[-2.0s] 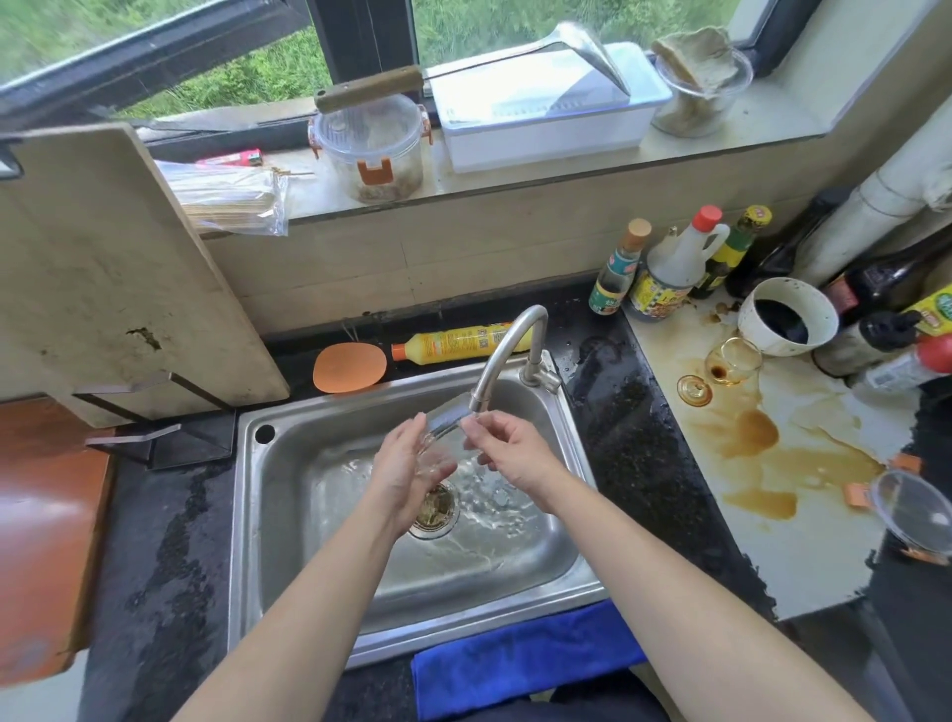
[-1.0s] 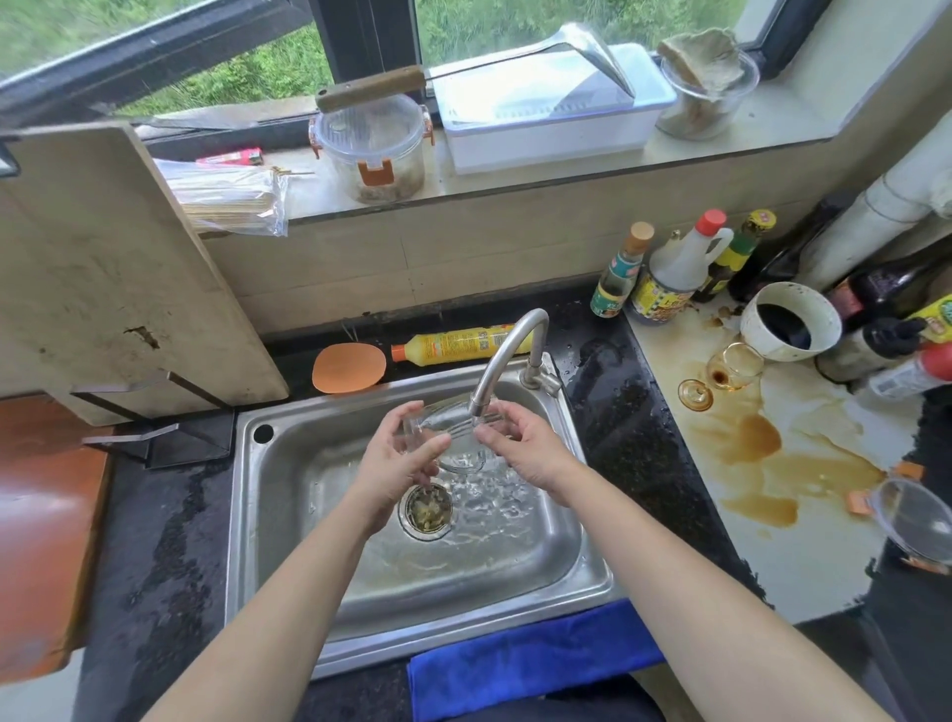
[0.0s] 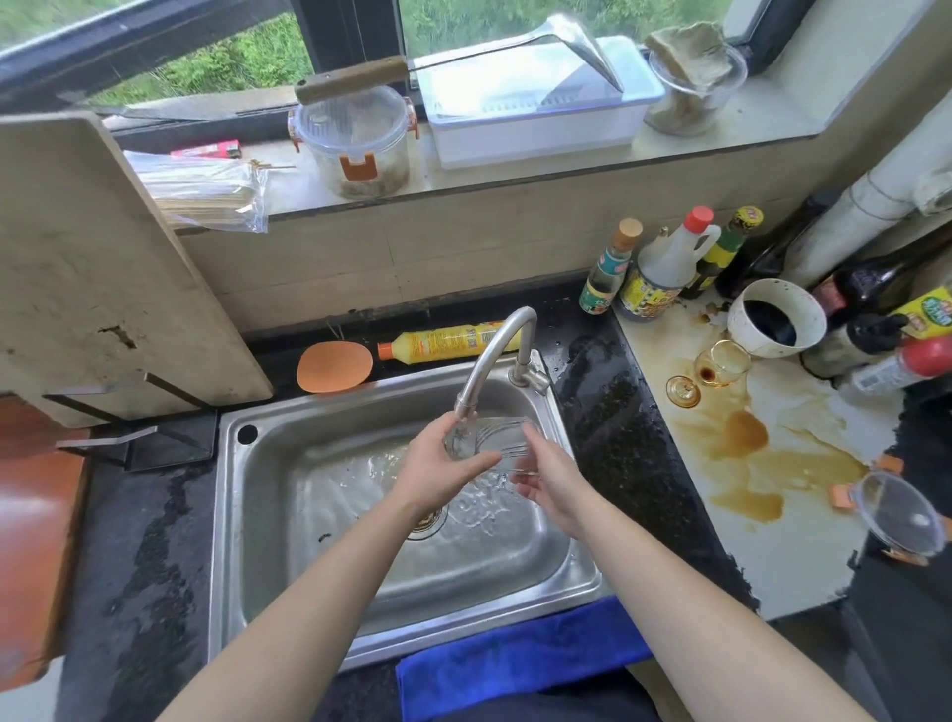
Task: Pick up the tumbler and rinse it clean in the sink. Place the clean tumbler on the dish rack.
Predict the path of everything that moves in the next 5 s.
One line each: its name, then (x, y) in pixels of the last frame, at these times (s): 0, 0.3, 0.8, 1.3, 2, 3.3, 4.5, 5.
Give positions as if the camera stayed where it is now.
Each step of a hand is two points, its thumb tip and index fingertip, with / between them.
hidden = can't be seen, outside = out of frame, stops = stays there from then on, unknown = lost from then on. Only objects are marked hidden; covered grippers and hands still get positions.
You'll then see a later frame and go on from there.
clear glass tumbler with handle: (491, 444) (451, 432) (446, 441) (443, 438) (443, 439) (383, 517) outside hidden
left hand: (501, 453)/(479, 417) (438, 421)/(427, 420) (428, 415)/(429, 435) (452, 459)/(440, 429) (459, 460)/(431, 413) (406, 541)/(360, 493) unknown
right hand: (522, 425)/(513, 443) (460, 433)/(471, 440) (461, 432)/(466, 442) (456, 425)/(468, 438) (462, 416)/(461, 430) (476, 542)/(513, 498) unknown

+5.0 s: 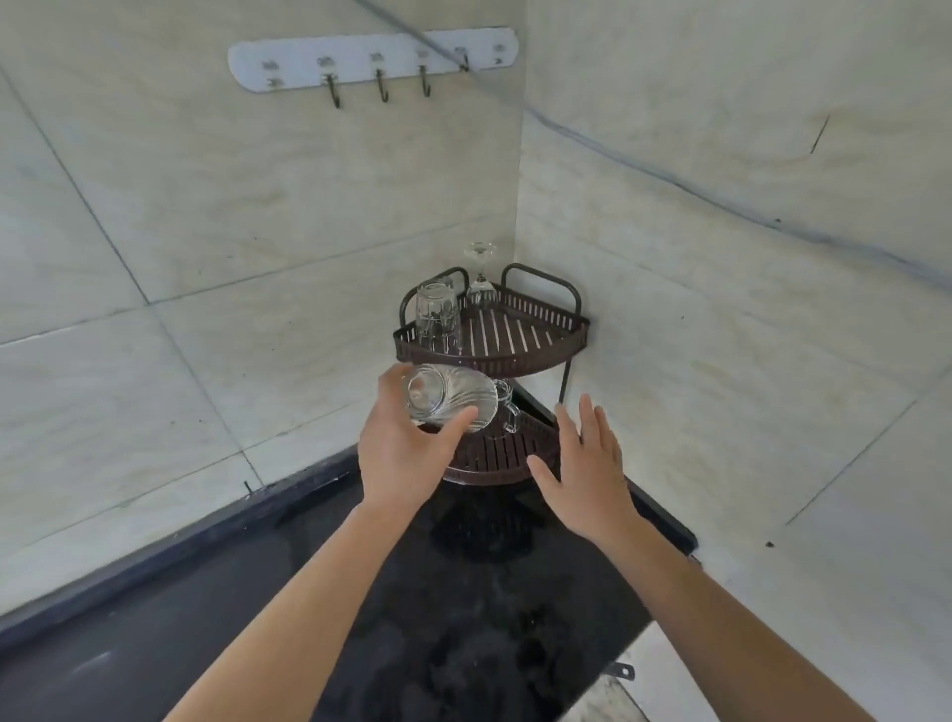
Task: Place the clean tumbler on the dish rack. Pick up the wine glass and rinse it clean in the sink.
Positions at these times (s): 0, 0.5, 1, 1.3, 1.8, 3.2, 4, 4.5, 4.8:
clear glass tumbler with handle: (451, 397) (507, 295) (506, 307) (506, 307) hidden hidden hidden hidden hidden
left hand: (473, 410)/(415, 368) (535, 285)/(493, 256) (522, 292)/(476, 267) (370, 449)/(321, 432) outside unknown
right hand: (534, 447)/(563, 399) (540, 371)/(544, 335) (539, 367)/(543, 329) (461, 426)/(468, 373) outside unknown

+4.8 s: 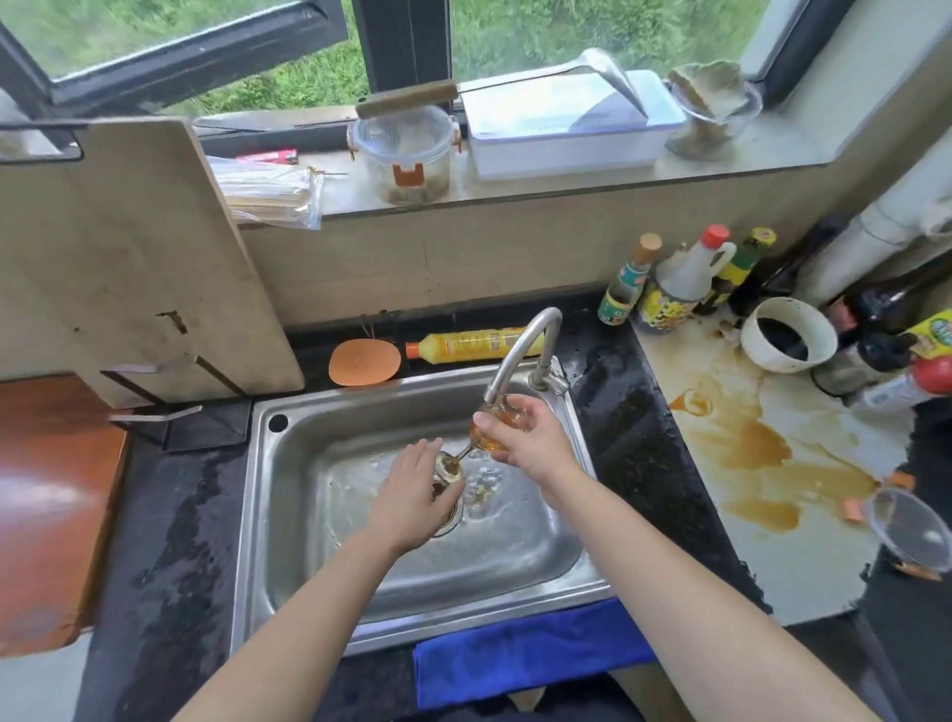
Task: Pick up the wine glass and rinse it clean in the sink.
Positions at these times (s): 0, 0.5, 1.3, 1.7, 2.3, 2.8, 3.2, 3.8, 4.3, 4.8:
small stemmed wine glass: (480, 442) (459, 440) (452, 433) stops
left hand: (461, 479)/(438, 438) (438, 463)/(433, 475) (420, 445)/(407, 433) (417, 447)/(404, 433) (414, 446)/(405, 431) (413, 447)/(403, 434) (410, 439)/(412, 439) (415, 439)/(403, 423) (409, 442)/(411, 443) (415, 442)/(410, 437)
right hand: (475, 417)/(501, 399) (458, 444)/(478, 406) (456, 437)/(474, 404) (452, 440)/(471, 405) (452, 426)/(471, 403) (450, 439)/(469, 405) (453, 440)/(477, 399) (457, 433)/(475, 392) (448, 429)/(466, 398) (455, 422)/(470, 403)

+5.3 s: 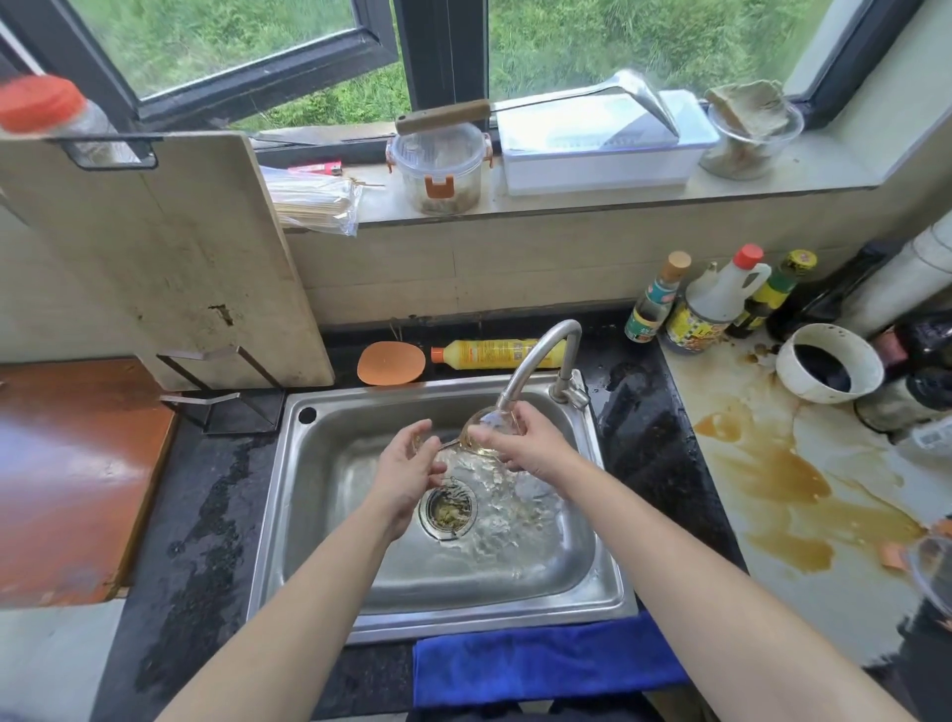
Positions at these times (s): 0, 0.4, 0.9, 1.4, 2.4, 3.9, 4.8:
small stemmed wine glass: (466, 436) (464, 438) (459, 436) (466, 438) (512, 444) (475, 431) (460, 431)
left hand: (436, 439)/(431, 421) (439, 445)/(430, 424) (432, 445)/(415, 430) (433, 451)/(419, 437) (529, 439)/(504, 410) (467, 425)/(438, 409) (451, 430)/(418, 411)
right hand: (469, 429)/(490, 410) (466, 436)/(488, 414) (462, 446)/(482, 414) (469, 425)/(492, 414) (536, 471)/(534, 457) (490, 429)/(492, 409) (477, 412)/(472, 426)

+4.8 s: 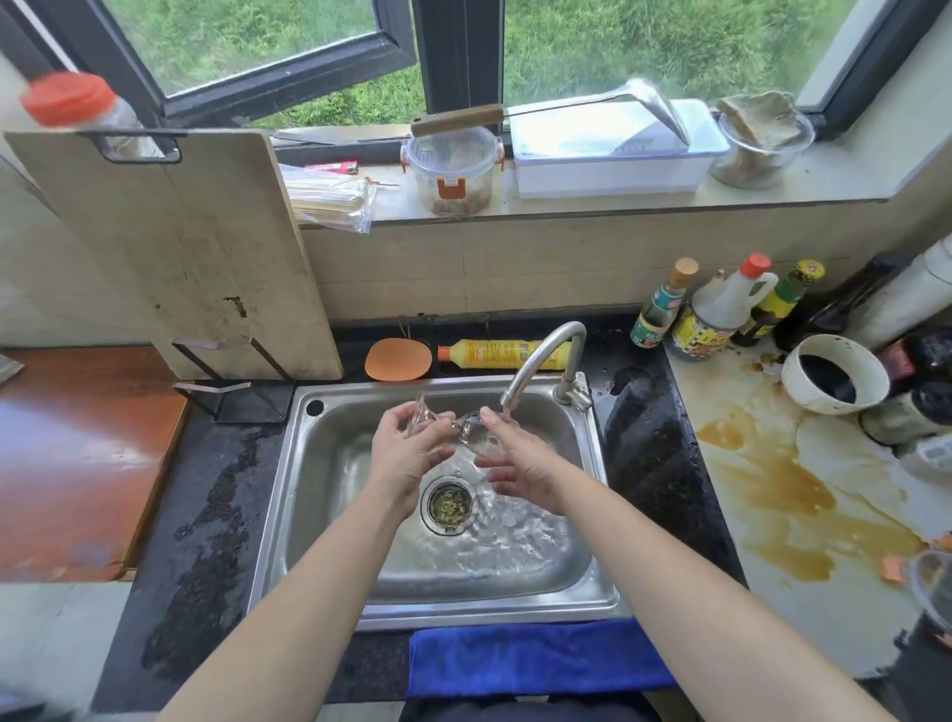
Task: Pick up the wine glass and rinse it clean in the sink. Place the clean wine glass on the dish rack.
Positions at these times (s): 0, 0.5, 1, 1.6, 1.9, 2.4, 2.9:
small stemmed wine glass: (463, 427) (418, 429) (547, 489) hidden hidden hidden hidden
left hand: (454, 425)/(423, 407) (420, 432)/(406, 397) (541, 493)/(560, 456) unknown
right hand: (480, 409)/(475, 422) (479, 470)/(515, 440) (635, 588)/(679, 549) unknown

